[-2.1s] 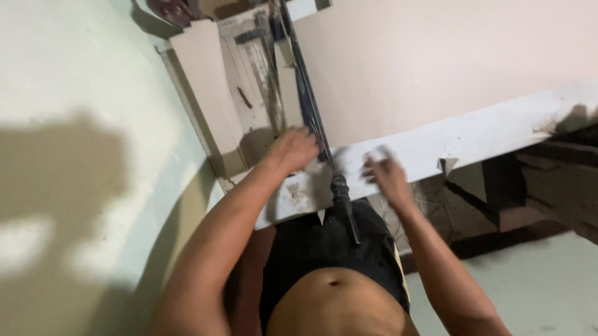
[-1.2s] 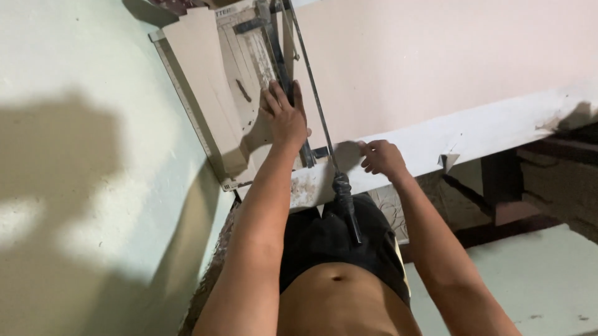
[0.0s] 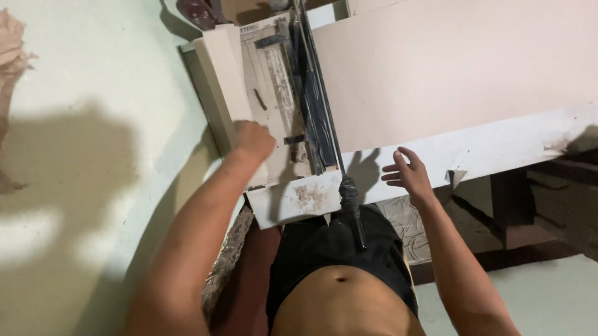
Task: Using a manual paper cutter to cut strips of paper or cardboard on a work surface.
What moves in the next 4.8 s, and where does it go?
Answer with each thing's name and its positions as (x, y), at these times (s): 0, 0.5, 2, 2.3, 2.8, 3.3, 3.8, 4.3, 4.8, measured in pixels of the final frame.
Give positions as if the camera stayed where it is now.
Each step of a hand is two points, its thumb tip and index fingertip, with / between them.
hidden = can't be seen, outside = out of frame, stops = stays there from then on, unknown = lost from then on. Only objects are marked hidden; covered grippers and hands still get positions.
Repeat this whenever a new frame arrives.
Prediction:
large beige cardboard sheet: (448, 75) (457, 83) (453, 78) (453, 80) (433, 84) (445, 79) (445, 79) (445, 79) (449, 90)
beige cardboard strip: hidden hidden (309, 96) (235, 92) (233, 90) (233, 90) (233, 90) hidden hidden
beige cardboard strip: hidden hidden hidden hidden hidden hidden (314, 90) (233, 95) (233, 88)
left hand: (260, 144)/(262, 145) (246, 102)/(211, 79) (321, 156)/(322, 146) (258, 140)/(256, 146) (288, 131)/(290, 107) (319, 138)/(310, 94) (319, 132)/(320, 111) (257, 146)/(257, 149) (251, 115)/(219, 89)
right hand: (397, 149)/(402, 148) (421, 147)/(427, 150) (365, 173)/(372, 159) (415, 129)/(417, 138) (388, 141)/(389, 140) (336, 202)/(354, 168) (341, 212)/(360, 175) (370, 177)/(378, 164) (415, 144)/(422, 152)

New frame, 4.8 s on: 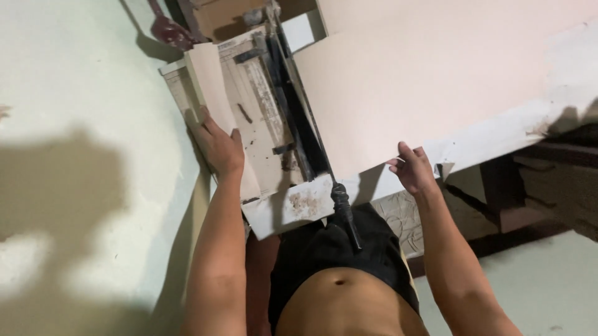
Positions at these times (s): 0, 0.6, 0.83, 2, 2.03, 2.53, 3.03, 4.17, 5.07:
large beige cardboard sheet: (425, 89) (399, 80) (412, 80) (412, 80) (412, 80) (412, 80) (412, 80) (497, 121) (439, 89)
beige cardboard strip: hidden hidden hidden (300, 122) (297, 127) (220, 115) (220, 108) stops
left hand: (236, 130)/(201, 108) (310, 139)/(289, 100) (307, 147)/(291, 106) (323, 171)/(322, 173) (322, 175)/(321, 175) (233, 160)/(234, 165) (264, 138)/(240, 105) (291, 158)/(276, 126) (291, 157)/(278, 128)
right hand: (400, 143)/(407, 150) (372, 142)/(371, 142) (359, 156)/(357, 156) (368, 195)/(370, 180) (368, 195)/(375, 176) (355, 189)/(368, 159) (353, 194)/(367, 159) outside (333, 153)/(327, 144)

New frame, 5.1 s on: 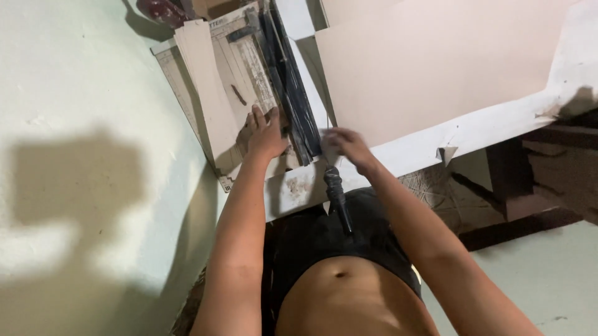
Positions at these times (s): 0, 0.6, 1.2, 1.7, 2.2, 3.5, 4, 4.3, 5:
large beige cardboard sheet: (439, 67) (434, 60) (404, 79) (398, 68) (402, 64) (402, 64) (402, 64) (405, 67) (394, 67)
beige cardboard strip: hidden hidden hidden hidden hidden (288, 91) (213, 92) stops
left hand: (286, 140)/(272, 111) (286, 143)/(272, 110) (285, 144)/(273, 112) (287, 132)/(274, 111) (300, 134)/(286, 93) (310, 151)/(309, 152) (241, 133)/(243, 130) (237, 110)/(192, 78) (305, 136)/(289, 90)
right hand: (329, 136)/(324, 128) (406, 112)/(409, 118) (385, 128)/(389, 128) (379, 119)/(380, 121) (369, 123)/(370, 138) (347, 184)/(350, 156) (374, 143)/(381, 141) (389, 116)/(390, 114) (355, 134)/(356, 146)

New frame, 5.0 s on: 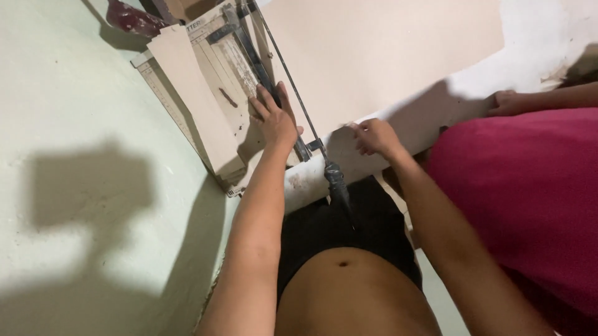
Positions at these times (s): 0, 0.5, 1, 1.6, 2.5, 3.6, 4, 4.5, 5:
large beige cardboard sheet: (378, 51) (378, 51) (378, 51) (378, 54) (378, 41) (367, 51) (368, 45) stops
paper cutter blade arm with black handle: (325, 155) (319, 134) (323, 152) (323, 152) (323, 150) (329, 152) (322, 143) (321, 132) (326, 153)
beige cardboard strip: hidden (281, 78) (261, 93) (198, 97) (198, 97) hidden hidden hidden hidden
beige cardboard strip: hidden hidden hidden hidden hidden hidden hidden (279, 74) (262, 101)
left hand: (300, 131)/(277, 86) (300, 130)/(279, 87) (297, 150)/(296, 154) (287, 128)/(277, 93) (300, 128)/(287, 83) (303, 129)/(278, 86) (298, 126)/(278, 82) (297, 128)/(276, 85) (304, 162)/(306, 165)
right hand: (351, 124)/(353, 136) (337, 178)/(333, 148) (364, 133)/(365, 129) (357, 116)/(358, 117) (324, 194)/(336, 152) (352, 112)/(349, 127) (328, 183)/(335, 153) (333, 180)/(333, 150) (313, 118)/(314, 109)

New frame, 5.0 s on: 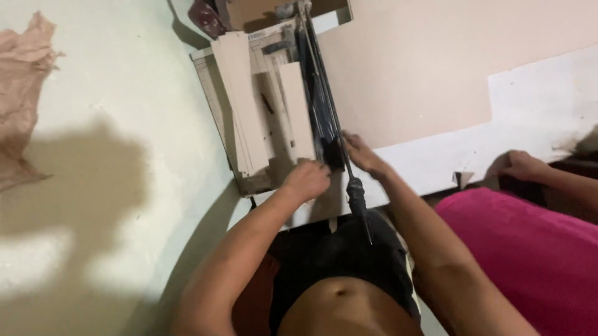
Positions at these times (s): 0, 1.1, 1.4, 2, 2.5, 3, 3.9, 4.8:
large beige cardboard sheet: (411, 82) (396, 93) (392, 92) (392, 92) (395, 102) (384, 86) stops
beige cardboard strip: (297, 114) (238, 96) (238, 96) (238, 96) hidden hidden hidden hidden
beige cardboard strip: hidden hidden hidden (327, 96) (247, 103) (247, 94) (247, 94) hidden
beige cardboard strip: hidden hidden hidden hidden hidden hidden (298, 102) (247, 94)
left hand: (321, 178)/(322, 182) (336, 147)/(316, 111) (330, 145)/(317, 103) (346, 130)/(342, 139) (266, 146)/(272, 144) (328, 143)/(316, 100) (304, 158)/(299, 165) (329, 148)/(318, 104)
right hand: (340, 138)/(341, 132) (376, 149)/(374, 151) (349, 197)/(366, 160) (360, 197)/(364, 175) (405, 148)/(406, 154) (369, 149)/(370, 158) (397, 143)/(411, 148) (363, 162)/(365, 152)

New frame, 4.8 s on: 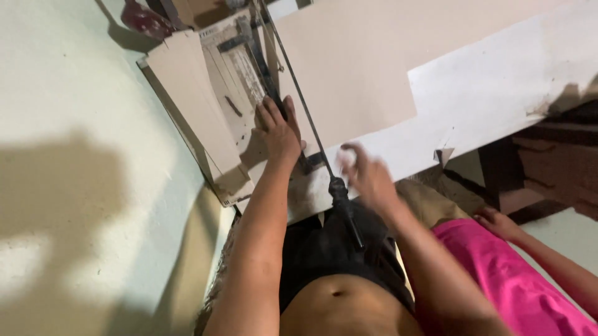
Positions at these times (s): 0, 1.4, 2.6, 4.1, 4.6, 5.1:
large beige cardboard sheet: (341, 75) (334, 75) (332, 72) (332, 72) (332, 72) (315, 80)
paper cutter blade arm with black handle: (329, 168) (329, 168) (329, 168) (320, 143) (333, 166) (333, 166)
beige cardboard strip: hidden hidden hidden (286, 84) (255, 102) (204, 100)
left hand: (304, 146)/(285, 101) (309, 135)/(285, 93) (247, 171)/(247, 176) (305, 140)/(285, 95) (304, 159)/(296, 171) (294, 141)/(287, 103)
right hand: (339, 161)/(340, 148) (353, 131)/(353, 133) (389, 113)/(394, 95) (338, 188)/(338, 161) (366, 121)/(388, 92) (360, 131)/(365, 107)

